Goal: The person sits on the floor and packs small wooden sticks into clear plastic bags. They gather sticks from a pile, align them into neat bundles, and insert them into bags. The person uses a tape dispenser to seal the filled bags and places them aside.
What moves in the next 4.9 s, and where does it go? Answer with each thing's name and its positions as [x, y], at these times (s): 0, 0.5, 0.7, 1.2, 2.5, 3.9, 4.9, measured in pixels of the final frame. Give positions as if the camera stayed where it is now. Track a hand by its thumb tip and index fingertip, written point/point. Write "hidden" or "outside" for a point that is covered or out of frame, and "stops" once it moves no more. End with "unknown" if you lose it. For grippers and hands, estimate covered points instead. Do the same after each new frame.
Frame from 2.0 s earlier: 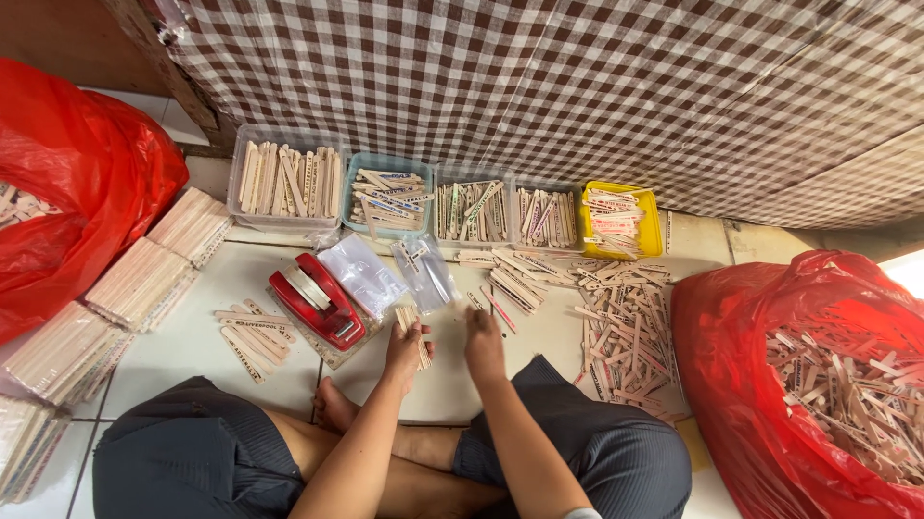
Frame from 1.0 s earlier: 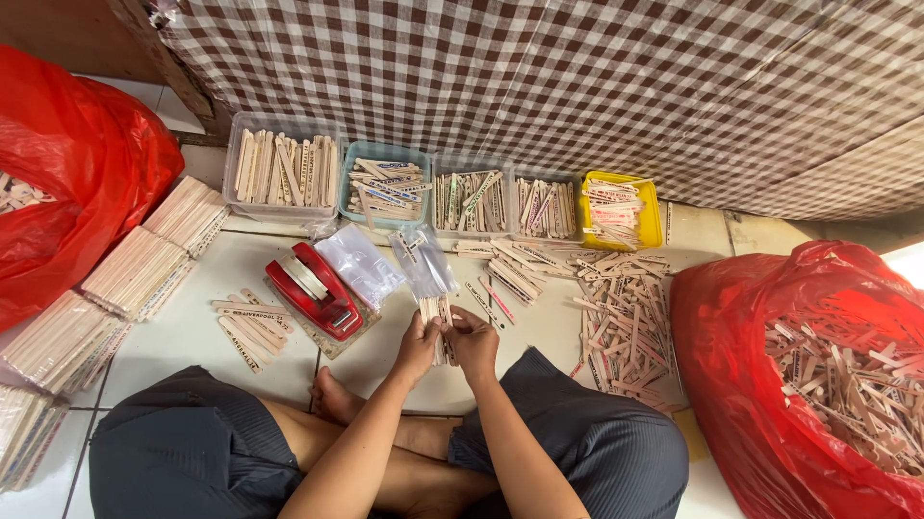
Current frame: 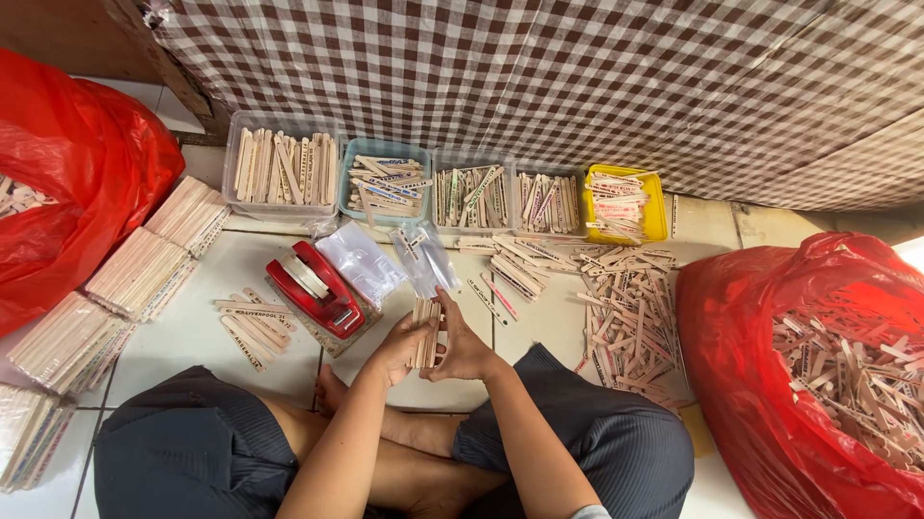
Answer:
bundle of wooden sticks: [426, 332] [405, 320] [406, 319] [409, 319] stops
small bunch of wooden sticks: hidden [446, 310] [446, 307] [476, 292] [466, 302] [472, 291] [491, 294]
left hand: [437, 319]/[437, 315] [421, 316]/[411, 308] stops
right hand: [423, 383]/[438, 286] [449, 322]/[454, 312] [455, 323]/[452, 324] [484, 305]/[482, 299] [473, 316]/[474, 310] [477, 298]/[475, 290] [502, 302]/[497, 297]

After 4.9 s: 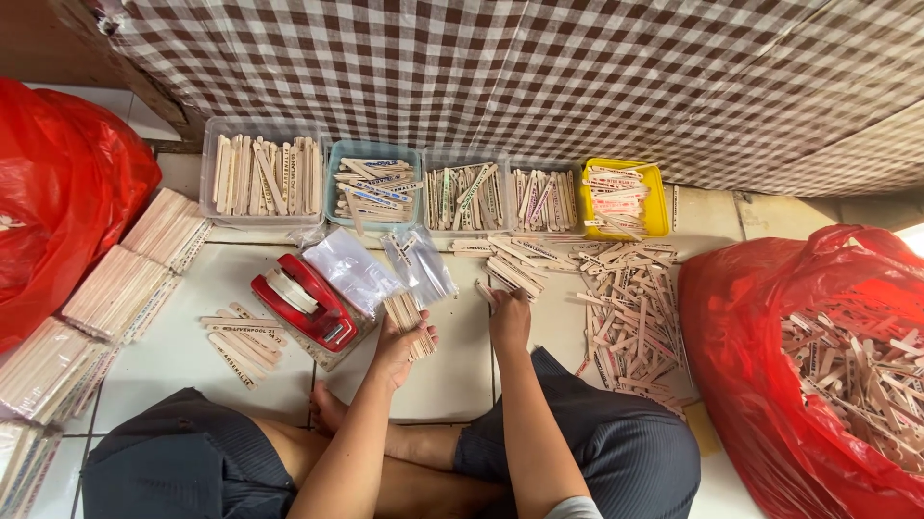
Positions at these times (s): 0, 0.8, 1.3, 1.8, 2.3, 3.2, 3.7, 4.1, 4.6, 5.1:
bundle of wooden sticks: [409, 323] [410, 322] [408, 321] [406, 325] [407, 341] [402, 322] [413, 318] [425, 328] [423, 336] [422, 341]
small bunch of wooden sticks: [487, 294] [500, 275] [497, 273] [481, 290] [472, 292] [441, 306] [449, 303] [449, 307] hidden hidden
left hand: [426, 323]/[407, 311] [428, 323]/[409, 308] [425, 323]/[406, 307] [426, 329]/[403, 307] [424, 338]/[402, 322] [426, 329]/[417, 309] [437, 322]/[428, 298] [447, 342]/[445, 309] [441, 342]/[416, 309] [446, 359]/[429, 321]
right hand: [498, 302]/[493, 297] [513, 287]/[514, 270] [509, 286]/[507, 277] [490, 308]/[488, 300] [482, 300]/[486, 294] [458, 306]/[457, 310] [457, 309]/[458, 310] [439, 330]/[441, 307] [435, 340]/[441, 323] [432, 318]/[442, 303]

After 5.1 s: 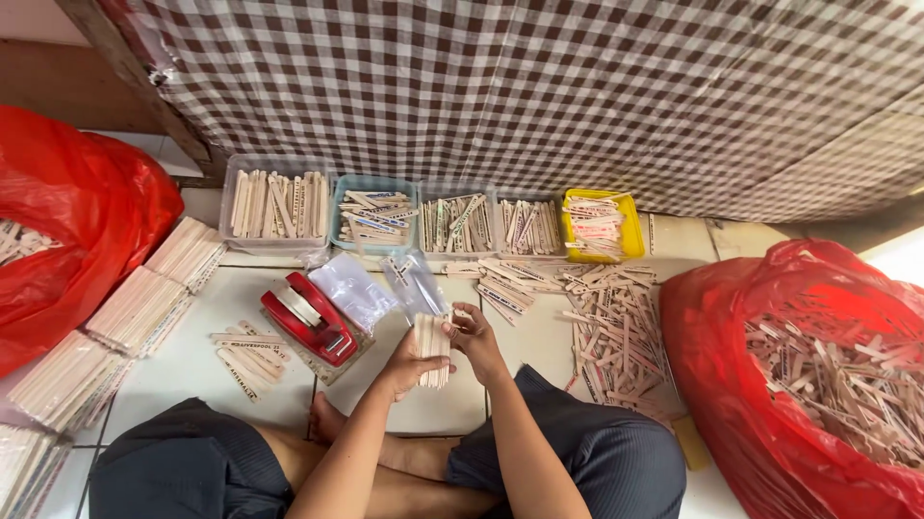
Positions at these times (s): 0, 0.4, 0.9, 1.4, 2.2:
bundle of wooden sticks: [432, 347] [421, 326] [450, 311] [464, 314] [467, 312]
left hand: [455, 363]/[439, 329] [447, 335]/[423, 310] [477, 317]/[463, 299] [463, 285]/[463, 273] [457, 289]/[456, 275]
right hand: [441, 325]/[450, 313] [452, 324]/[457, 308] [488, 314]/[474, 312] [488, 306]/[474, 316] [513, 308]/[493, 293]

